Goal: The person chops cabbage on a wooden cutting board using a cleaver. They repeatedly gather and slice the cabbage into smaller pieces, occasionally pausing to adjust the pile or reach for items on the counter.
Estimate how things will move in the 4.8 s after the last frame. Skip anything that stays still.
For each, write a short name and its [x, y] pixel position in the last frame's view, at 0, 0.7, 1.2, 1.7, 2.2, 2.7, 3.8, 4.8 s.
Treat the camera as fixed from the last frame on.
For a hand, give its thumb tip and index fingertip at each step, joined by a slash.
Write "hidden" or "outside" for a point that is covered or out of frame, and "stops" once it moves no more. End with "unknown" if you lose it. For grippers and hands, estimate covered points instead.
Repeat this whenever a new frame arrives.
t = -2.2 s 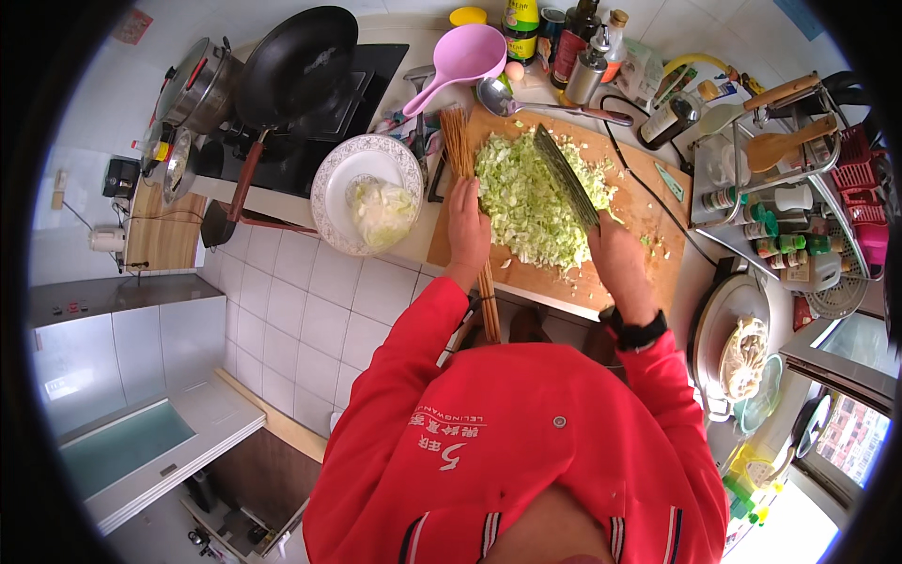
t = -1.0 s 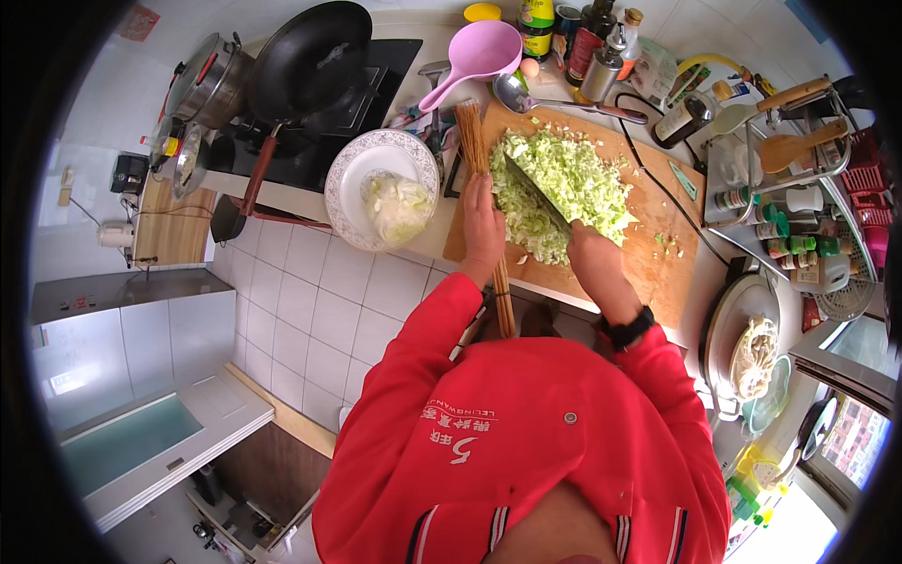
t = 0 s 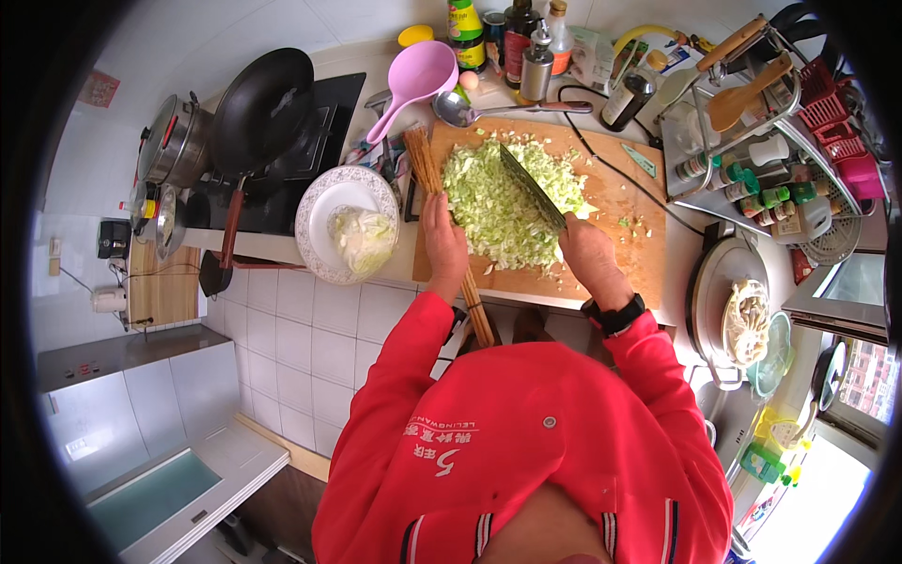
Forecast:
steel cleaver: [534, 188] [599, 223] [536, 186] [514, 205] [495, 212] [514, 197] [546, 181] [502, 212]
right hand: [563, 230]/[568, 225] [599, 262]/[600, 269] [569, 234]/[574, 226] [554, 244]/[555, 236] [540, 247]/[539, 244] [560, 238]/[561, 234] [578, 223]/[583, 215] [549, 249]/[549, 246]

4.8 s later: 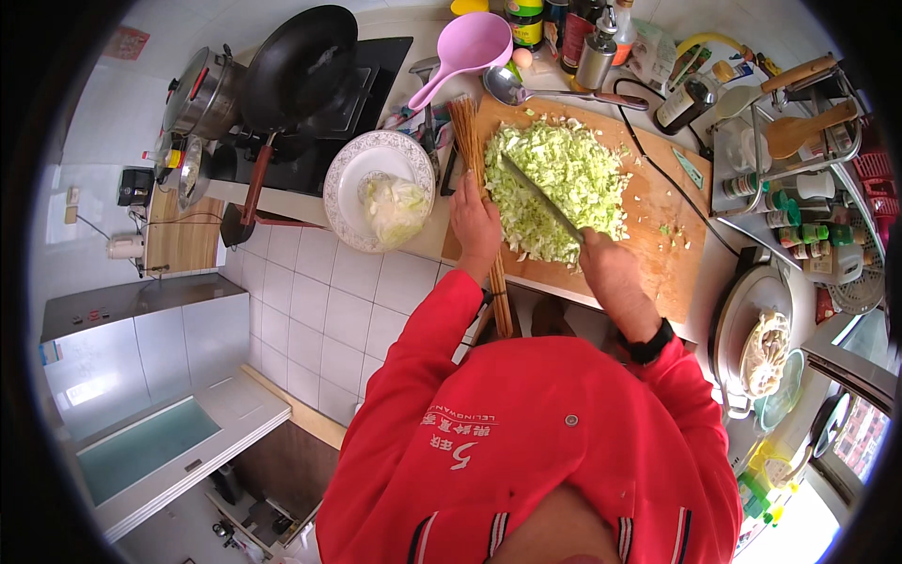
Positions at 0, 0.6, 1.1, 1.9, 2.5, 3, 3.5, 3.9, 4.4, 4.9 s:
steel cleaver: [543, 199] [589, 182] [586, 191] [556, 170] [553, 187] [550, 206] [564, 177] [569, 248] [557, 267] [566, 195]
left hand: [484, 201]/[468, 172] [502, 205]/[495, 172] [500, 209]/[486, 178] [488, 200]/[474, 170] [489, 203]/[474, 174] [486, 212]/[470, 184] [486, 203]/[474, 174] stops
right hand: [586, 245]/[586, 241] [624, 237]/[625, 227] [621, 245]/[623, 231] [601, 209]/[603, 203] [597, 228]/[600, 226] [600, 238]/[600, 233] [609, 218]/[608, 210] [621, 282]/[617, 270] [612, 284]/[606, 275] [620, 233]/[616, 223]

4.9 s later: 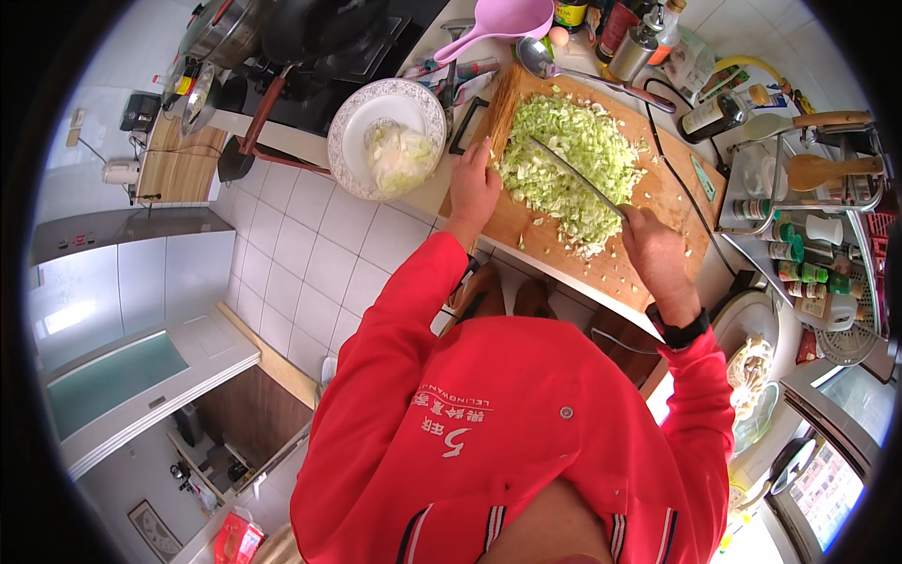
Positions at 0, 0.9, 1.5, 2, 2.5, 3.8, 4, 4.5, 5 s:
steel cleaver: [578, 176] [555, 172] [562, 169] [574, 160] [565, 161] [561, 172] [570, 169] [590, 165] [599, 172]
right hand: [625, 225]/[623, 215] [601, 226]/[600, 214] [601, 220]/[603, 215] [609, 212]/[613, 208] [599, 213]/[600, 205] [590, 222]/[590, 213] [602, 223]/[602, 217] [615, 219]/[617, 213] [626, 226]/[629, 219]

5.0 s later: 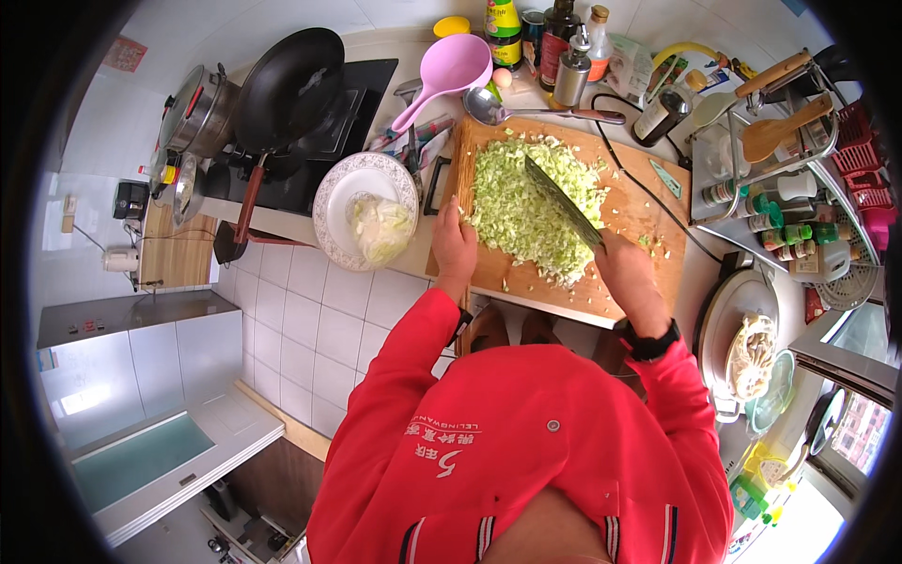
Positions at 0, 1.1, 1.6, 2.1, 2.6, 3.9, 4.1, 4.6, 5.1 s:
steel cleaver: [564, 202] [541, 159] [581, 179] [560, 200] [533, 195] [564, 201] [586, 198] [554, 208] [523, 206]
right hand: [599, 246]/[601, 239] [597, 171]/[584, 161] [613, 237]/[615, 220] [577, 253]/[583, 238] [541, 253]/[555, 238] [576, 259]/[584, 252] [587, 256]/[596, 249] [575, 262]/[581, 254] [558, 263]/[560, 258]

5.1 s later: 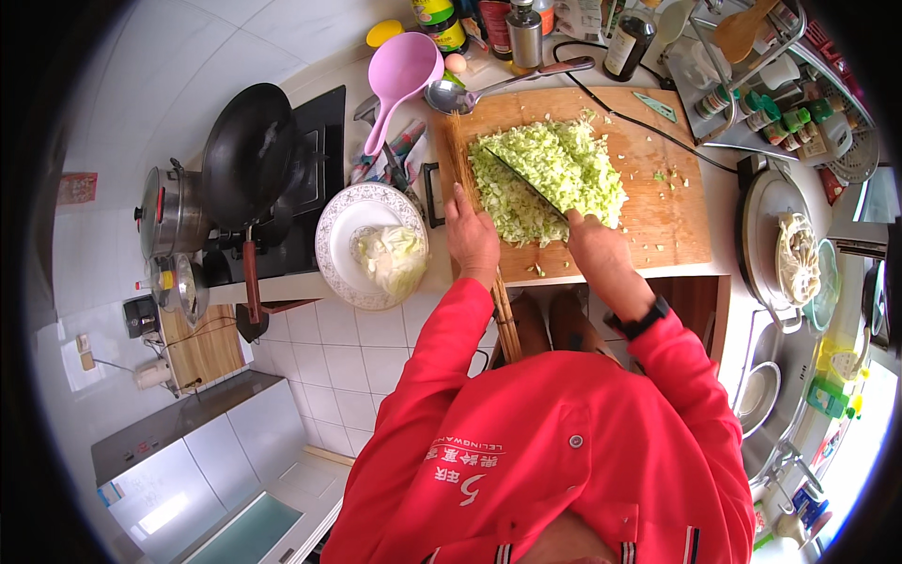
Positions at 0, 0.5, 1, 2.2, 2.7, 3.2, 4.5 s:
steel cleaver: [527, 185] [532, 192] [569, 171] [539, 191] [542, 177] [559, 167] [551, 172]
right hand: [583, 230]/[584, 223] [588, 235]/[587, 230] [613, 217]/[612, 208] [592, 234]/[590, 228] [591, 223]/[590, 216] [606, 216]/[605, 210] [602, 217]/[602, 211]

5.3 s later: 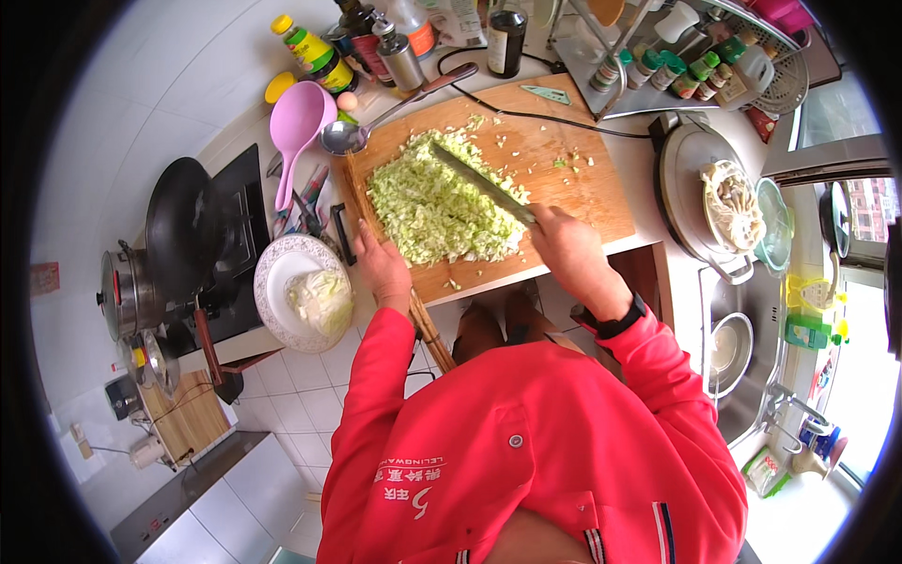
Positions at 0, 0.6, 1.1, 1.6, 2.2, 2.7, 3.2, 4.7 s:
steel cleaver: [482, 183] [567, 166] [592, 163] [512, 182] [491, 184] [605, 191] [511, 179] [446, 174]
right hand: [538, 227]/[537, 217] [583, 210]/[592, 198] [605, 216]/[613, 199] [555, 243]/[556, 222] [517, 254]/[526, 219] [610, 255]/[622, 227] [536, 242]/[545, 213] [519, 179]/[498, 165]

